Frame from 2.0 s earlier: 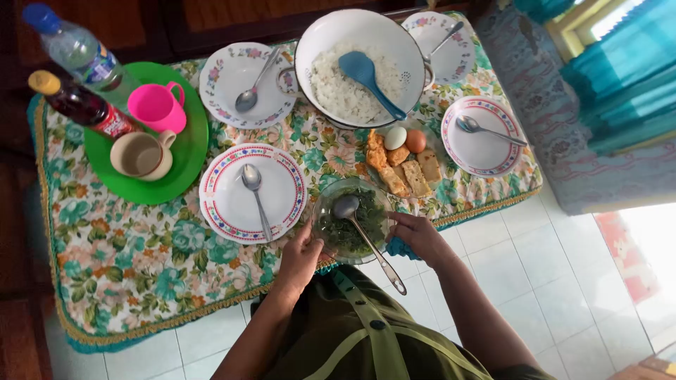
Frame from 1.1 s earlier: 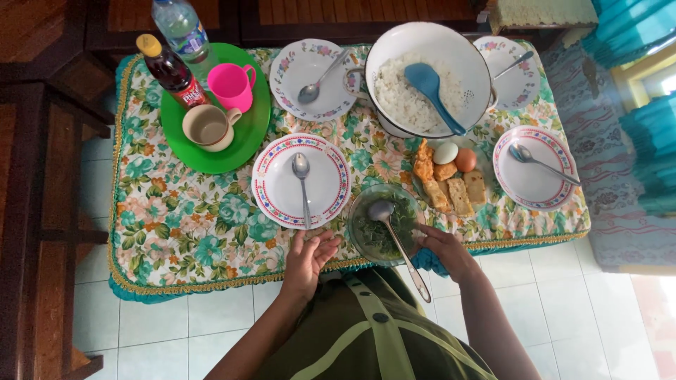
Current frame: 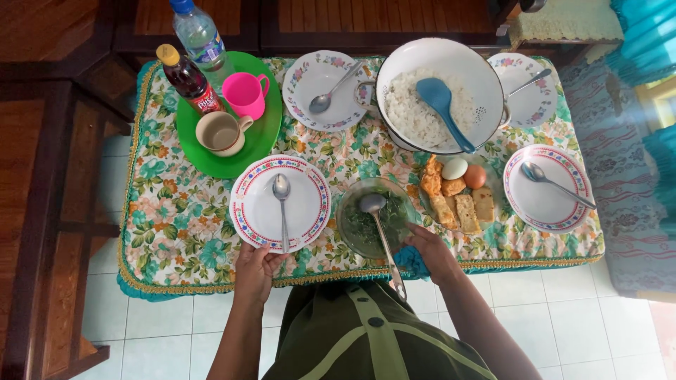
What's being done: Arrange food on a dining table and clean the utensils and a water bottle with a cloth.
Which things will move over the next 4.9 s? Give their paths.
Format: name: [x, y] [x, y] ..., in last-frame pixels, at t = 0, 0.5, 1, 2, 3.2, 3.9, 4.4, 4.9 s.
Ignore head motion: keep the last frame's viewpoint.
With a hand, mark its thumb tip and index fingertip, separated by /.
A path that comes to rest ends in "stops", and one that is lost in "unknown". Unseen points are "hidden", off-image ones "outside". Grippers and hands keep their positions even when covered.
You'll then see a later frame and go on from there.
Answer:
glass bowl of green vegetable soup: [376, 217] [373, 186] [383, 188] stops
blue cloth: [412, 261] [397, 236] [425, 272] [517, 246] [517, 258] [507, 156] [506, 146] [577, 115]
white plate with red patterned rim: [546, 188] [546, 188] [546, 188] [554, 192] [570, 193] stops
white colander of rice: [439, 96] [439, 96] [439, 96] [439, 96] [439, 96] [448, 104] [455, 105] [455, 103]
metal spoon: [526, 83] [526, 83] [526, 83] [526, 83] [526, 83] [526, 83] [526, 83] [517, 97]
left hand: [265, 244]/[268, 234] [266, 243]/[267, 232] [266, 252]/[279, 248] [414, 251]/[418, 243] [431, 233]/[411, 217] [406, 152]/[404, 156] [422, 159]/[418, 165] [420, 215]/[420, 210]
right hand: [409, 240]/[405, 226] [401, 214]/[398, 202] [422, 245]/[408, 239] [531, 223]/[519, 216] [510, 231]/[493, 231] [512, 127]/[498, 128] [511, 117]/[498, 120] [527, 106]/[518, 96]

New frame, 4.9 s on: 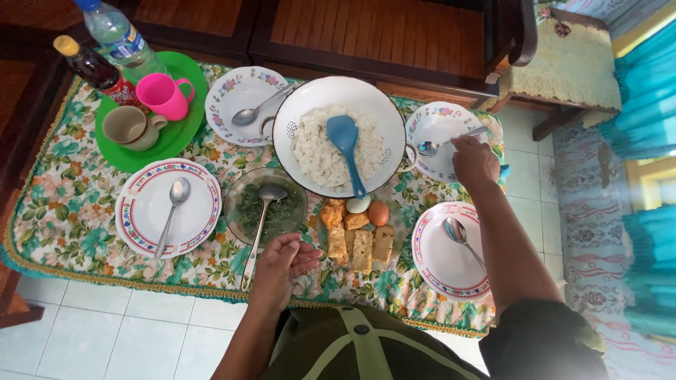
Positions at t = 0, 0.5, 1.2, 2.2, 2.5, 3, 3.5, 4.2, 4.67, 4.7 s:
blue cloth: [503, 173] [497, 157] [458, 156] [361, 319] [343, 308] [320, 297] [299, 288] [290, 267] [292, 276] [290, 276]
metal spoon: [447, 142] [442, 149] [447, 141] [434, 168] stops
metal spoon: [260, 107] [260, 107] [260, 107] [285, 96] [249, 100] [248, 108] [235, 115] stops
left hand: [292, 240]/[299, 235] [282, 258]/[287, 250] [226, 265]/[232, 257] [267, 110]/[273, 97] [260, 114]/[263, 112] [248, 128]/[258, 118] [228, 197]/[227, 174] [259, 241]/[250, 220] [229, 274]/[226, 255] [223, 280]/[221, 261]
right hand: [457, 154]/[452, 141] [450, 146]/[450, 146] [458, 144]/[462, 139] [374, 291]/[367, 276] [353, 280]/[346, 268] [323, 271]/[318, 260] [296, 266]/[296, 256] [293, 241]/[295, 226] [287, 270]/[301, 245] [284, 278]/[299, 250]

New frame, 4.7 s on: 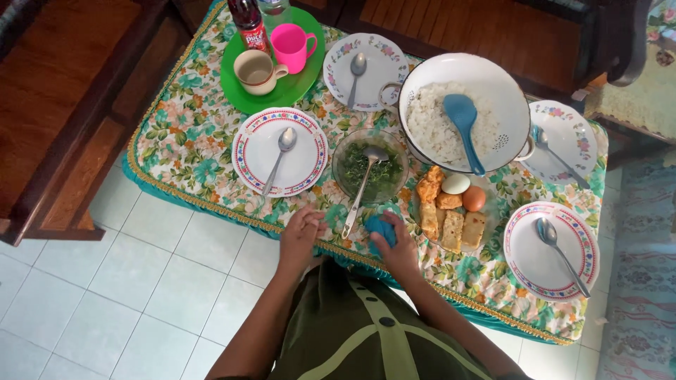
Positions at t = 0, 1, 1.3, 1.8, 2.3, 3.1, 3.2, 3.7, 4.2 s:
blue cloth: [380, 231] [299, 179] [287, 146] [290, 149] [290, 146] [288, 146] [290, 147] [289, 147] [281, 138]
metal spoon: [280, 156] [280, 156] [280, 156] [274, 162] [274, 162] [270, 160] [269, 160] [268, 158] [251, 143]
left hand: [316, 222]/[313, 205] [247, 170]/[249, 150] [246, 168]/[236, 137] [271, 177]/[270, 172] [276, 176]/[274, 170] [275, 175]/[274, 169] [275, 176]/[274, 171] [274, 175]/[273, 170] [256, 169]/[261, 164]
right hand: [377, 230]/[391, 210] [292, 189]/[295, 172] [290, 161]/[289, 143] [296, 165]/[289, 150] [298, 168]/[287, 153] [298, 163]/[288, 148] [296, 172]/[286, 156] [301, 159]/[293, 143] [284, 152]/[280, 130]

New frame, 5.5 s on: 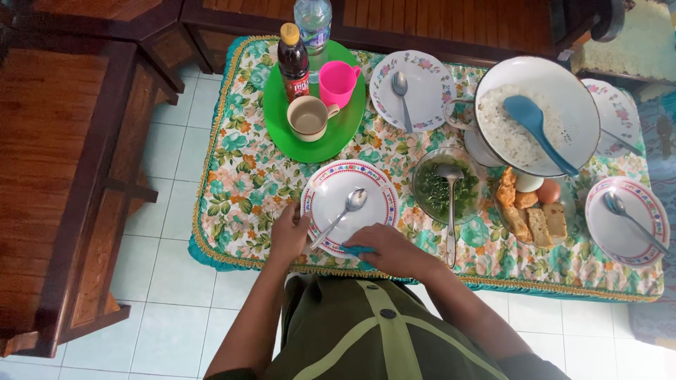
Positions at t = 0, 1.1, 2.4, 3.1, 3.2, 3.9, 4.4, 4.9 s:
blue cloth: [359, 252] [346, 163] [369, 282] [269, 213] [269, 272] [508, 276] [548, 280] [609, 273]
white plate with red patterned rim: [350, 208] [348, 213] [363, 206] stops
left hand: [306, 212]/[296, 196] [312, 231]/[316, 215] [311, 220]/[310, 205] [239, 249]/[230, 225] [238, 249]/[231, 225] [357, 270]/[366, 255] [483, 322]/[495, 309] [550, 311]/[561, 301]
right hand: [365, 258]/[350, 245] [356, 178]/[347, 161] [367, 278]/[352, 259] [284, 229]/[271, 211] [283, 260]/[267, 250] [501, 278]/[493, 258] [549, 285]/[543, 269] [633, 247]/[618, 245]

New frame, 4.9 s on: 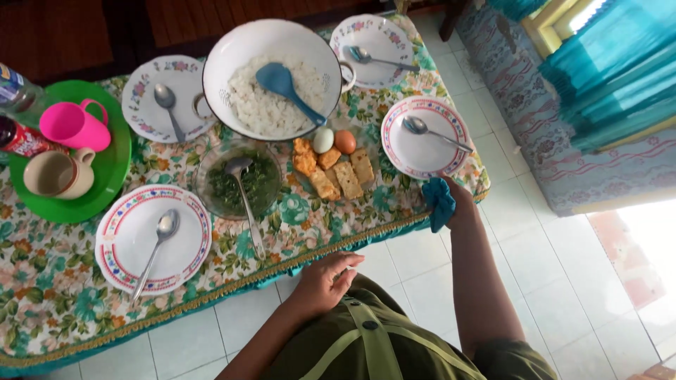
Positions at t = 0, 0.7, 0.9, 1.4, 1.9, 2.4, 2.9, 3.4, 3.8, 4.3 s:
blue cloth: [438, 202] [481, 188] [475, 146] [462, 149] [427, 135] [426, 132] [447, 130] [446, 131] [447, 130] [456, 137]
metal spoon: [432, 133] [432, 133] [432, 133] [428, 145] [422, 148] [422, 147] [430, 141] [429, 146] [431, 143] [427, 139]
left hand: [352, 271]/[359, 257] [409, 202]/[414, 192] [431, 171]/[434, 164] [432, 157]/[425, 146] [423, 155]/[421, 152] [422, 156]/[419, 150] [424, 148]/[426, 146] [423, 152]/[426, 151] [426, 151]/[428, 151] [427, 150]/[425, 146]
right hand: [446, 170]/[438, 172] [481, 176]/[458, 166] [464, 146]/[461, 136] [451, 148]/[444, 141] [437, 140]/[428, 134] [434, 143]/[425, 136] [448, 129]/[441, 117] [450, 125]/[443, 113] [454, 125]/[446, 114] [450, 131]/[442, 120]

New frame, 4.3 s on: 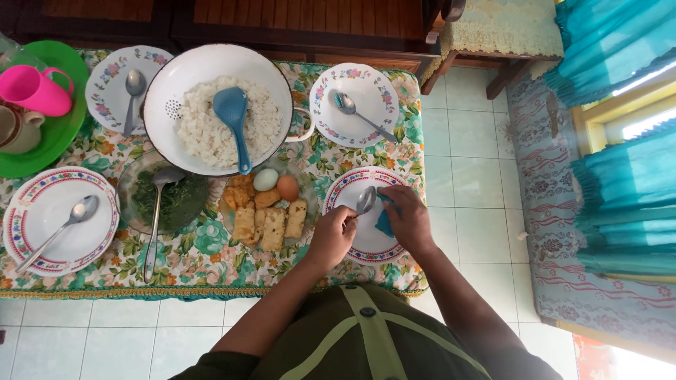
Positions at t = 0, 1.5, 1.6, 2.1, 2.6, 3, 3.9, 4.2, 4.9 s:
blue cloth: [386, 221] [377, 262] [383, 268] [410, 281] [388, 249] [389, 242] [414, 169] [405, 164] [395, 167]
left hand: [357, 221]/[357, 216] [352, 206]/[350, 212] [347, 203]/[347, 207] [341, 201]/[343, 206] [357, 212]/[358, 212] [357, 219]/[338, 186] [338, 241]/[319, 205] [332, 232]/[315, 198] [335, 224]/[323, 200]
right hand: [384, 211]/[376, 198] [365, 249]/[362, 233] [368, 253]/[366, 237] [385, 270]/[381, 252] [374, 245]/[376, 221] [376, 236]/[375, 213] [411, 168]/[405, 150] [395, 137]/[399, 135] [375, 148]/[377, 151]

